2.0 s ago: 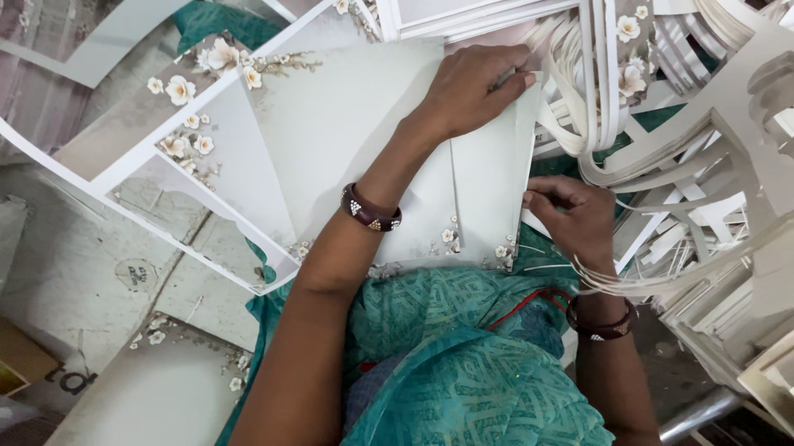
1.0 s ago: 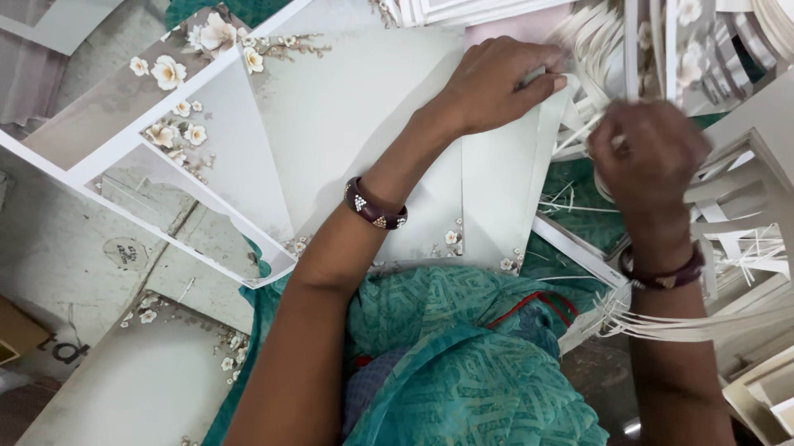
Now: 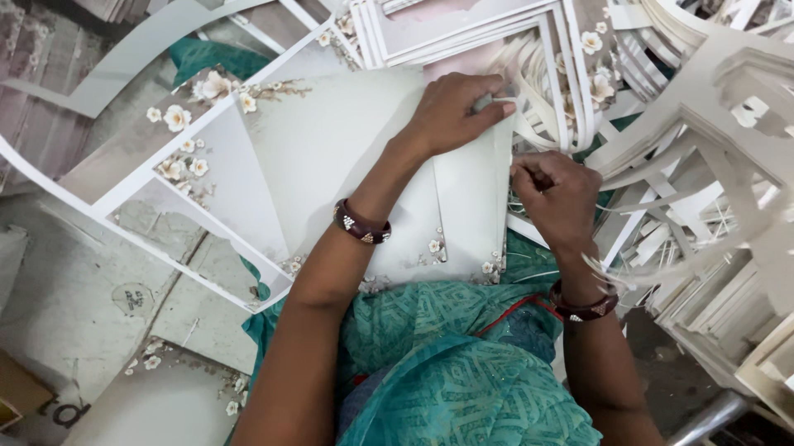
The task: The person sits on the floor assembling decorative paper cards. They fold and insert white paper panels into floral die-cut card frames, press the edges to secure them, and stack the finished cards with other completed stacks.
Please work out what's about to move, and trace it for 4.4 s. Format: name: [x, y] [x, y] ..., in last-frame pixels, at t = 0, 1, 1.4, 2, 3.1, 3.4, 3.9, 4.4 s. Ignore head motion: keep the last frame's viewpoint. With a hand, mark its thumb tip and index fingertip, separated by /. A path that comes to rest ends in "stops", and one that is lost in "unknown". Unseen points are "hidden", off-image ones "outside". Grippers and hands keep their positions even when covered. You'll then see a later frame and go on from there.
pale green floral card: [462, 192] [459, 191] [434, 195] [423, 206] [477, 183] [450, 196] [456, 205] [467, 201]
left hand: [512, 107]/[493, 100] [499, 110]/[492, 100] [456, 108]/[458, 89] [447, 109]/[446, 100] [472, 111]/[495, 66] [486, 114]/[510, 82] [504, 111]/[511, 96] [513, 114]/[516, 106]
right hand: [516, 167]/[517, 159] [516, 196]/[513, 181] [479, 198]/[481, 175] [457, 193]/[460, 180] [528, 180]/[530, 164] [489, 193]/[485, 177] [508, 211]/[501, 202] [517, 221]/[508, 216]

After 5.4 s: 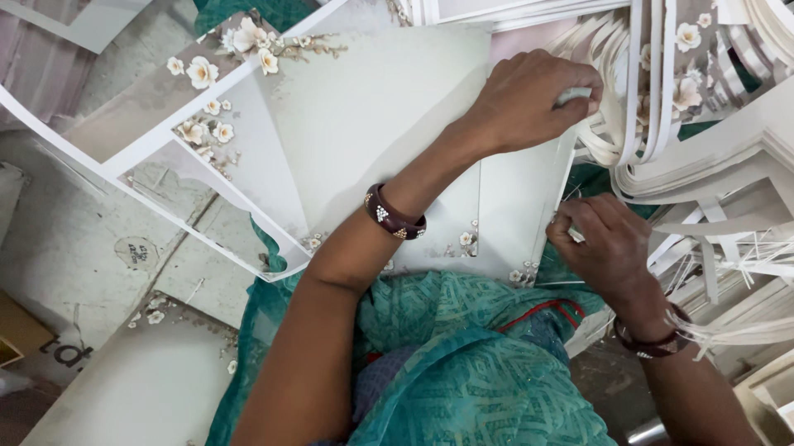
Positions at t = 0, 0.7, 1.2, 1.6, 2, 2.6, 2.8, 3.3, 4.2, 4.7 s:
pale green floral card: [506, 192] [504, 195] [504, 193] [511, 191] [515, 195] stops
left hand: [592, 104]/[589, 97] [582, 124]/[579, 118] [588, 117]/[583, 109] [595, 117]/[588, 108] [603, 117]/[593, 111] [598, 121]/[592, 120] [599, 121]/[589, 117] [606, 115]/[597, 112] [604, 124]/[598, 125] [607, 118]/[601, 112]
right hand: [563, 212]/[565, 211] [758, 142]/[761, 137] [564, 208]/[569, 199] [563, 206]/[565, 208] [562, 204]/[569, 206] outside [654, 176]/[649, 168] [577, 202]/[580, 199] outside [578, 195]/[583, 191]

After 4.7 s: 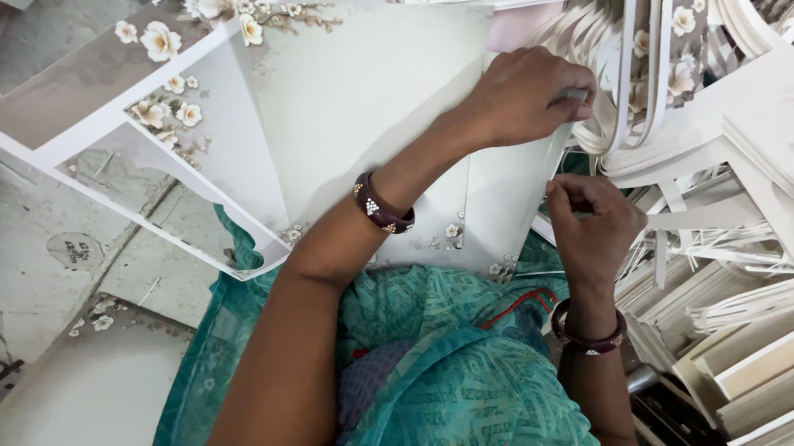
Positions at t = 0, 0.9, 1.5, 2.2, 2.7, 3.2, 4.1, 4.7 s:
pale green floral card: [372, 130] [372, 130] [372, 130] [372, 130] [372, 130] [341, 134] [566, 117] outside
pale green floral card: [499, 183] [498, 182] [503, 179] [503, 179] [495, 189] [481, 150] [452, 203] [452, 203]
left hand: [583, 108]/[577, 102] [591, 109]/[583, 113] [571, 116]/[568, 92] [577, 118]/[572, 102] [568, 109]/[576, 93] [428, 57]/outside [421, 102]/[410, 53] [366, 43]/outside
right hand: [553, 183]/[558, 179] [726, 77]/[718, 82] [543, 202]/[542, 199] [728, 94]/[712, 90] [525, 172]/[582, 134] [505, 139]/[563, 111] [549, 118]/[571, 101] [562, 69]/[609, 18]

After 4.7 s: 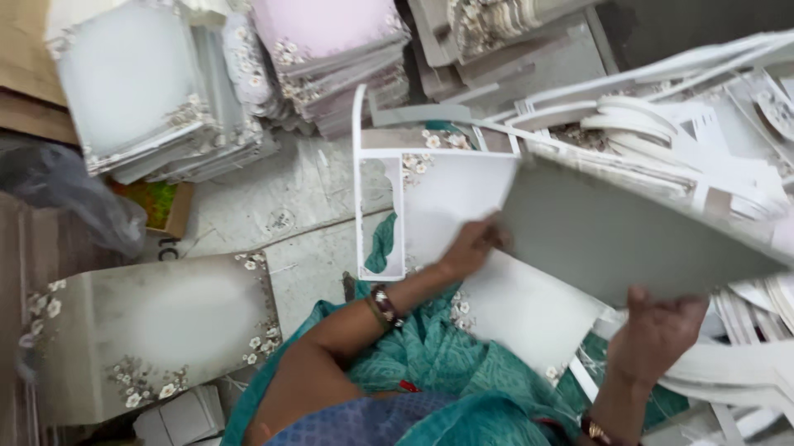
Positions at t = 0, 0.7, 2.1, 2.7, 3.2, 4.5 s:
pale green floral card: [627, 235] [291, 64] hidden hidden hidden hidden
pale green floral card: [527, 304] [541, 278] [548, 304] [538, 310] [533, 298] [48, 7]
left hand: [503, 230]/[518, 210] [247, 124]/[243, 112] [483, 261]/[485, 259] [463, 270]/[461, 272] [449, 262]/[450, 258] [126, 90]/[136, 91]
right hand: [633, 286]/[671, 269] [573, 245]/[607, 220] [648, 362]/[634, 343] [612, 358]/[608, 352] [592, 343]/[584, 340] [554, 263]/[553, 253]

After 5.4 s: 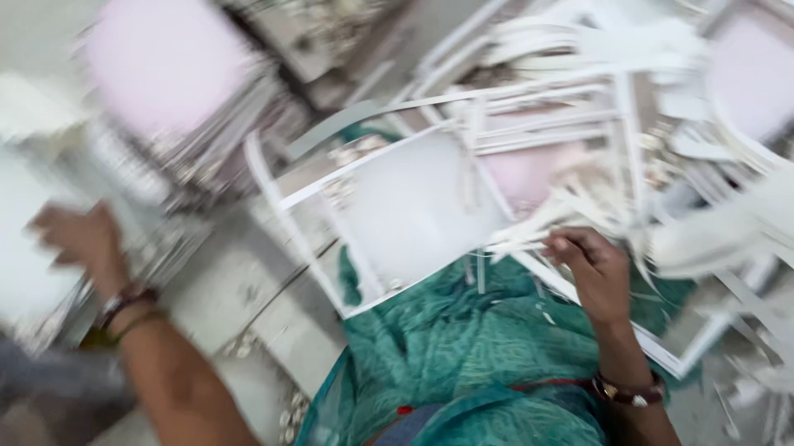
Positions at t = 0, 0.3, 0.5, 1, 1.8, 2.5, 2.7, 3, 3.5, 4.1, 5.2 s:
pink floral card: [527, 167] [527, 167] [527, 167] [527, 167] [527, 167] [449, 229] [454, 218] [432, 221] [426, 239] [428, 237] [470, 218]
die-cut floral frame with lavender panel: [409, 211] [409, 211] [409, 211] [402, 218] [418, 242] hidden hidden hidden [346, 202] [347, 181] [402, 169]
bundle of white paper offcuts: [695, 229] [695, 229] [695, 229] [695, 229] [791, 238] outside outside outside outside outside outside
left hand: [108, 183]/[17, 194] [98, 210]/[28, 201] [289, 206]/[276, 189] [448, 151]/[431, 142] [427, 170]/[422, 155] [425, 178]/[426, 169] [432, 174]/[433, 165] [435, 178]/[436, 165] [448, 182]/[447, 168] [465, 177]/[460, 160] [467, 189]/[478, 169]
right hand: [560, 242]/[554, 236] [561, 222]/[554, 218] [498, 206]/[505, 187] [535, 232]/[562, 206] outside outside outside outside outside [637, 206]/[681, 136] outside

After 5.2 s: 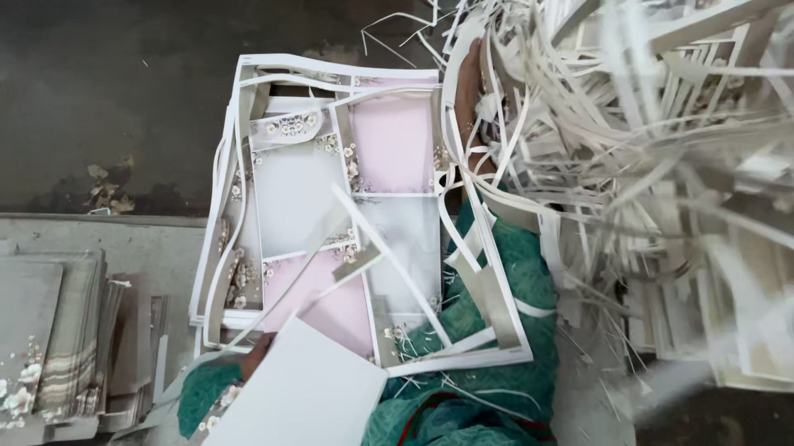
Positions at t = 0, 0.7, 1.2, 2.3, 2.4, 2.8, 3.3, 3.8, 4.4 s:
pink floral card: [304, 390] [304, 415] [305, 422] [330, 391] [339, 381] [365, 299] [518, 259] [435, 262] [442, 195]
die-cut floral frame with lavender panel: [217, 415] [201, 438] outside [241, 439] [248, 433] [284, 377] [325, 376] [298, 372] [301, 362]
bundle of white paper offcuts: [658, 161] [612, 176] [572, 228] stops
left hand: [302, 345]/[298, 321] [310, 352]/[302, 334] [305, 344]/[298, 335] [286, 310]/[275, 318] [295, 303]/[283, 313] [274, 272]/[264, 269] [304, 295]/[292, 291] [353, 278]/[341, 255] [350, 299]/[341, 275]
right hand: [692, 80]/[715, 42] [638, 246]/[662, 217] [513, 225]/[524, 159] unknown

